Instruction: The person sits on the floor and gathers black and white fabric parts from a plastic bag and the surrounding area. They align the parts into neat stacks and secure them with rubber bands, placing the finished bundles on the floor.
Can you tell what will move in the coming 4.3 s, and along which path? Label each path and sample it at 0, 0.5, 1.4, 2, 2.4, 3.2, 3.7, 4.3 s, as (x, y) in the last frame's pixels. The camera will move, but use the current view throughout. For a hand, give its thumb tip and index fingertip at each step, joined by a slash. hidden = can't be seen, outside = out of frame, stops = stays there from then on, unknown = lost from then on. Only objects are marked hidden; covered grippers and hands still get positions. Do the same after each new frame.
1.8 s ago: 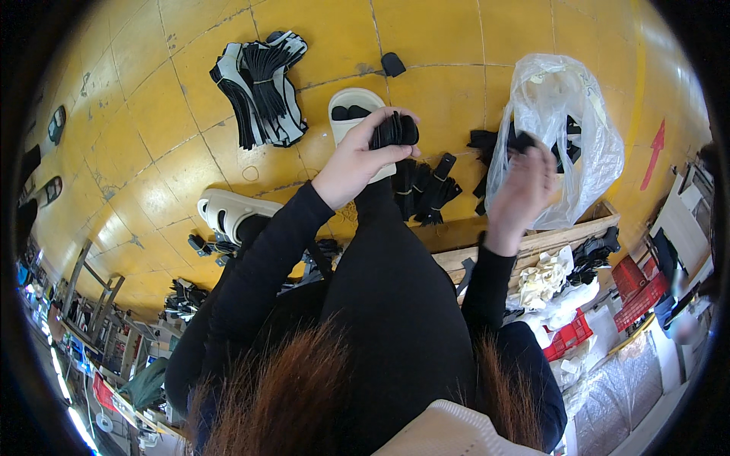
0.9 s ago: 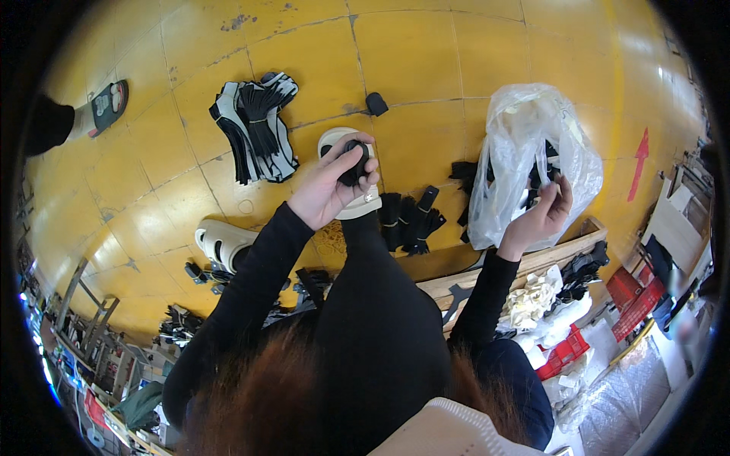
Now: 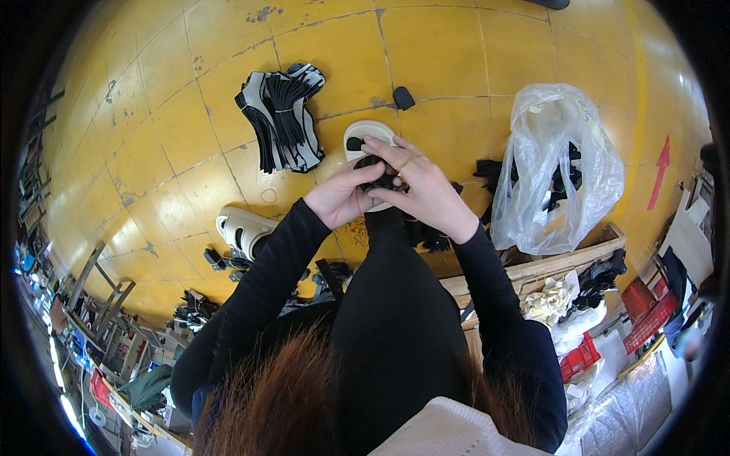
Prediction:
thick stack of small black fabric pieces: (378, 174) (377, 178) (383, 150) (378, 158) (372, 113) (364, 107) (365, 101) (363, 83)
thin stack of small black fabric pieces: (403, 98) (403, 98) (403, 98) (403, 98) (398, 97) (365, 89) (366, 91) hidden
yellow rubber band: (404, 164) (398, 168) (412, 152) (412, 149) hidden hidden hidden hidden
left hand: (375, 160)/(392, 154) (381, 173)/(393, 161) (353, 131)/(385, 135) (377, 171)/(378, 148) (371, 123)/(366, 103) (359, 117)/(357, 101) (365, 116)/(362, 82) (366, 97)/(352, 64)
right hand: (375, 196)/(368, 141) (375, 194)/(359, 150) (384, 168)/(392, 141) (393, 163)/(389, 147) (397, 103)/(412, 90) (373, 96)/(369, 81) (375, 104)/(377, 72) (365, 94)/(388, 60)

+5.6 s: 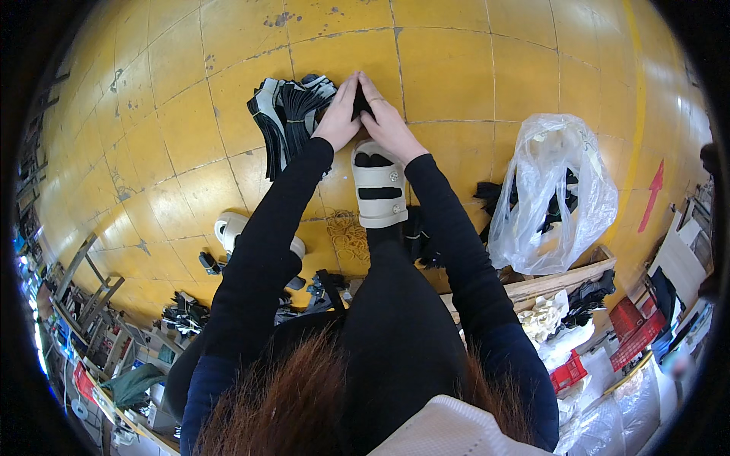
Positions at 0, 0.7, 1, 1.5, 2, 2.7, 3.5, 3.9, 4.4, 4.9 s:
thick stack of small black fabric pieces: (360, 100) (371, 97) (370, 97) (373, 97) (373, 97) (377, 99) (375, 96) (400, 145) (397, 141) (418, 151)
yellow rubber band: hidden hidden hidden hidden hidden hidden hidden (423, 135) (390, 169) (391, 144)
left hand: (358, 114)/(357, 73) (377, 112)/(362, 84) (372, 113)/(367, 79) (376, 109)/(369, 76) (376, 111)/(372, 78) (377, 113)/(370, 77) (367, 112)/(365, 77) (387, 146)/(401, 141) (384, 136)/(398, 140) (399, 148)/(420, 142)
right hand: (365, 113)/(364, 75) (395, 117)/(392, 99) (382, 112)/(385, 97) (385, 113)/(387, 102) (386, 109)/(389, 102) (389, 112)/(387, 97) (383, 107)/(382, 73) (406, 161)/(385, 117) (403, 270)/(378, 246) (485, 157)/(458, 116)

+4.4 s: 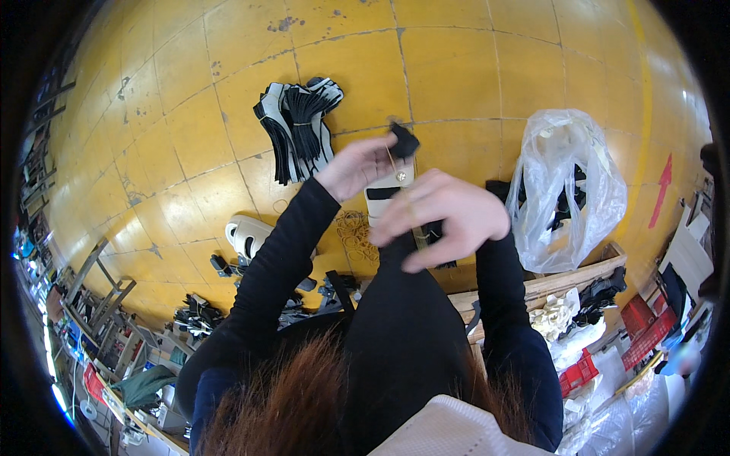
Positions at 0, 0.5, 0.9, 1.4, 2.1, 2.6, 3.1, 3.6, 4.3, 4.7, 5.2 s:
thick stack of small black fabric pieces: (403, 141) (423, 150) (372, 103) (414, 170) (396, 131) (400, 177) (388, 138) (388, 139) (413, 200) (395, 160) (398, 117)
yellow rubber band: (395, 169) (394, 144) (393, 121) (409, 172) (398, 139) (403, 177) (399, 146) (390, 144) (418, 197) (406, 152) (394, 116)
left hand: (389, 137)/(404, 140) (404, 148)/(425, 141) (354, 103)/(379, 100) (404, 180)/(408, 157) (368, 132)/(400, 127) (396, 188)/(398, 168) (362, 142)/(388, 137) (360, 141)/(394, 135) (396, 202)/(404, 178) (387, 179)/(383, 152) (288, 123)/(250, 121)
right hand: (410, 269)/(385, 246) (490, 154)/(462, 114) (511, 217)/(490, 197) (400, 191)/(398, 161) (456, 140)/(443, 110) (394, 191)/(393, 181) (437, 151)/(435, 152) (455, 148)/(448, 137) (410, 220)/(397, 185) (391, 166)/(394, 147) (396, 131)/(403, 100)

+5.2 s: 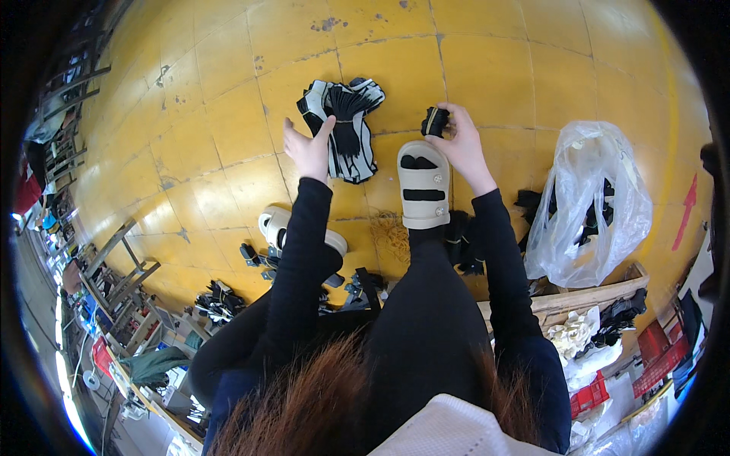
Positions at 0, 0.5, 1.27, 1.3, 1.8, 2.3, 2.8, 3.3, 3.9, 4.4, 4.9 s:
thick stack of small black fabric pieces: (435, 122) (447, 120) (351, 124) (346, 122) (335, 138) (333, 129) (352, 133) (318, 143) (212, 232) (276, 207) (298, 194)
yellow rubber band: (431, 121) (448, 121) (350, 123) (345, 121) (335, 136) (330, 132) (354, 133) (316, 150) (299, 193) (288, 223) (304, 219)
bundle of white and black fabric panels: (316, 120) (288, 119) (321, 128) (322, 128) (319, 127) (320, 126) (332, 126) (295, 129) (193, 241) (243, 197) (277, 185)
bundle of white panels topped with black strips: (350, 127) (350, 127) (350, 127) (350, 127) (350, 127) (350, 127) (366, 119) (326, 121) (182, 245) (228, 220) (262, 211)
yellow rubber band: hidden hidden hidden hidden hidden hidden hidden hidden hidden (319, 162) (303, 183)
left hand: (328, 122)/(290, 118) (286, 140)/(278, 118) (317, 137)/(297, 116) (316, 132)/(294, 113) (317, 115)/(330, 116) (322, 121)/(328, 112) (357, 137)/(346, 112) (294, 127)/(319, 105) (202, 242)/(235, 189) (261, 210)/(294, 178) (286, 204)/(315, 181)
right hand: (432, 136)/(440, 106) (443, 135)/(456, 110) (346, 139)/(364, 103) (339, 138)/(357, 102) (347, 150)/(345, 125) (338, 118)/(328, 104) (361, 115)/(365, 117) (352, 116)/(354, 98) (368, 210)/(370, 208) (313, 152)/(309, 132) (307, 173)/(325, 137)

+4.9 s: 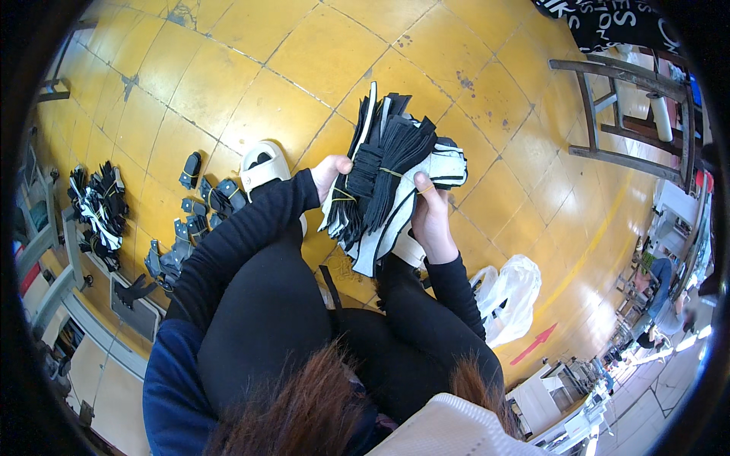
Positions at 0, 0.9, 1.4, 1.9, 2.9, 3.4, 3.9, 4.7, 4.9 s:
thick stack of small black fabric pieces: (363, 171) (363, 151) (364, 142) (393, 191) (368, 175) (241, 183) (171, 193) hidden hidden
bundle of white and black fabric panels: (358, 148) (357, 244) (347, 134) (364, 163) (354, 157) (280, 188) (100, 312) (106, 176) (97, 176)
bundle of white panels topped with black strips: (399, 180) (399, 243) (391, 147) (413, 172) (383, 159) (307, 174) (123, 251) (122, 164) (111, 164)
yellow rubber band: (428, 185) (389, 192) (415, 186) (445, 206) (374, 176) (297, 186) (103, 288) (113, 169) (103, 170)
left hand: (342, 168)/(380, 173) (392, 251)/(395, 241) (345, 145)/(368, 146) (360, 200)/(385, 161) (365, 179)/(369, 167) (332, 165)/(336, 159) (170, 191)/(176, 185) (131, 172)/(135, 170) (131, 175)/(128, 171)
right hand: (416, 175)/(425, 157) (381, 226)/(385, 163) (524, 277)/(503, 259) (446, 194)/(441, 150) (406, 199)/(401, 193) (411, 216)/(408, 199) (386, 288)/(375, 282) (409, 210)/(402, 203) (352, 122)/(342, 103)

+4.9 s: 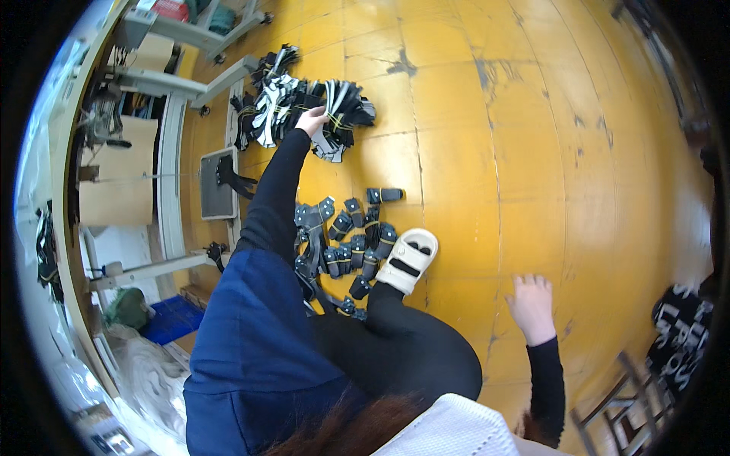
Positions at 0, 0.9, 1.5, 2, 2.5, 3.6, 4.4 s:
bundle of white and black fabric panels: (332, 117) (280, 113) (280, 113) (280, 113) (280, 113) hidden hidden
bundle of white panels topped with black strips: (347, 120) (303, 107) (303, 107) (339, 115) (332, 114) hidden hidden
yellow rubber band: (340, 120) (291, 107) (291, 107) (291, 107) (291, 107) hidden hidden
banded bundle of black strips and white panels: (306, 103) (306, 103) (306, 103) (313, 123) (297, 119) hidden hidden
left hand: (328, 117)/(326, 107) (331, 124)/(310, 114) (282, 100)/(268, 100) (371, 136)/(368, 107) (379, 264)/(383, 261) (515, 380)/(535, 384) (484, 325)/(501, 330)

